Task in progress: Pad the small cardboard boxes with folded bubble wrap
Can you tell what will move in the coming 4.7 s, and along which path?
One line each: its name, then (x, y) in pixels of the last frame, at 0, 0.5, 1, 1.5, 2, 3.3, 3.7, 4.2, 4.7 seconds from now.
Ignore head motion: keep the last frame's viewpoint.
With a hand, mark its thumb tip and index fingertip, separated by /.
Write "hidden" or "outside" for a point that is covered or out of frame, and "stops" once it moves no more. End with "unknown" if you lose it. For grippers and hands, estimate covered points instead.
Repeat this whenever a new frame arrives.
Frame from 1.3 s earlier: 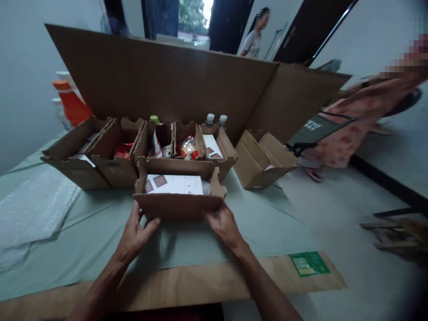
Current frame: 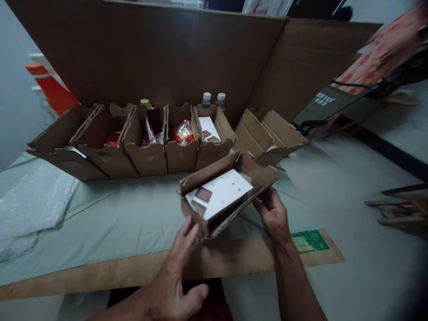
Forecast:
small cardboard box with white carton: (226, 196) (248, 181) (260, 177) (255, 160) (246, 143) (238, 139) stops
small cardboard box with white carton: (214, 136) (214, 136) (214, 136) (214, 136) (214, 136) (252, 223) (174, 174) (169, 172) (169, 172)
bubble wrap sheet: hidden hidden hidden hidden hidden hidden hidden (11, 202) (1, 200)
left hand: (202, 285)/(196, 227) (255, 281)/(251, 224) (277, 284)/(274, 224) (246, 209)/(252, 194) (239, 184)/(235, 166) (207, 226)/(202, 195) (150, 196)/(144, 184) (101, 214)/(97, 200) (35, 210)/(45, 210)
right hand: (250, 197)/(255, 182) (273, 165)/(264, 155) (285, 153)/(267, 149) (261, 185)/(259, 180) (251, 165)/(251, 174) (290, 258)/(295, 231) (205, 197)/(207, 176) (206, 215)/(207, 209) unknown

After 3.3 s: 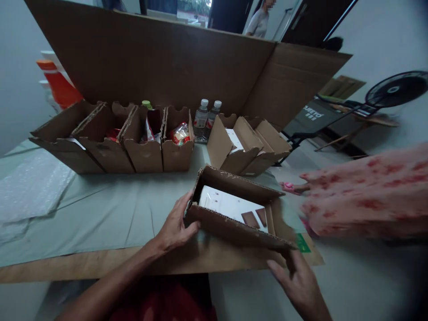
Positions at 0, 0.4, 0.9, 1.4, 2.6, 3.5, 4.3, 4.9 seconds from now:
small cardboard box with white carton: (237, 217) (169, 169) (165, 166) (165, 166) (165, 166) (167, 162) (166, 167) (166, 167)
bubble wrap sheet: hidden hidden (12, 184) (2, 181) (174, 219) (165, 204) (169, 217) (175, 223)
left hand: (196, 219)/(194, 191) (145, 188)/(140, 177) (96, 204)/(93, 190) (32, 195)/(41, 196) (136, 229)/(144, 221) (144, 190)/(131, 168) (152, 224)/(162, 217) (145, 222)/(146, 217)
right hand: (271, 252)/(278, 229) (197, 193)/(200, 173) (198, 211)/(199, 206) unknown

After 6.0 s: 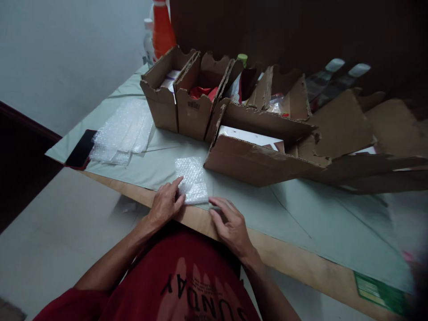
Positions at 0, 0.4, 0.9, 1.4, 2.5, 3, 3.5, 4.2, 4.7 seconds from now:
small cardboard box with white carton: (257, 149) (257, 149) (257, 149) (257, 149) (257, 149) (257, 149) (257, 149) (257, 149) (266, 149)
bubble wrap sheet: (192, 181) (189, 185) (187, 188) (191, 186) (317, 151) (296, 156) hidden hidden hidden
left hand: (181, 194)/(182, 177) (184, 205)/(188, 189) (183, 202)/(188, 191) (180, 191)/(176, 181) (213, 204)/(211, 198) (211, 209)/(215, 205) (184, 185)/(190, 179) (130, 136)/(126, 134) (230, 172)/(225, 150)
right hand: (211, 207)/(205, 195) (199, 202)/(191, 198) (198, 201)/(191, 195) (197, 196)/(193, 191) (343, 147)/(332, 146) (302, 154)/(292, 155) (238, 215)/(231, 208) (238, 192)/(233, 192) (283, 183)/(288, 180)

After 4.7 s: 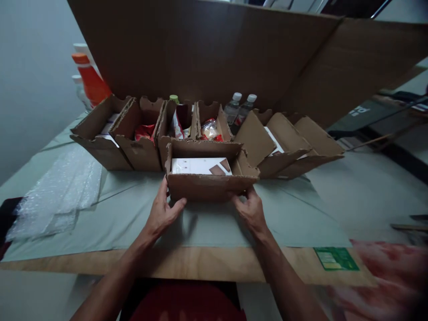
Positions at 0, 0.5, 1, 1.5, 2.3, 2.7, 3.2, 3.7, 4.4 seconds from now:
small cardboard box with white carton: (207, 171) (205, 199) (263, 221) (274, 208) (261, 166) (251, 145) stops
bubble wrap sheet: hidden (245, 209) (283, 246) (278, 233) hidden hidden hidden hidden hidden
small cardboard box with clear and red snack bag: (213, 123) (213, 123) (213, 123) (213, 123) (213, 123) (213, 123) (213, 123) (214, 141) (261, 232)
left hand: (185, 200)/(177, 179) (169, 221)/(158, 201) (214, 217)/(209, 194) (230, 206)/(216, 185) (232, 188)/(228, 175) (236, 193)/(232, 174) (231, 204)/(229, 183) (188, 229)/(194, 220) (208, 246)/(204, 215)
right hand: (231, 195)/(236, 190) (237, 220)/(239, 206) (282, 265)/(286, 245) unknown

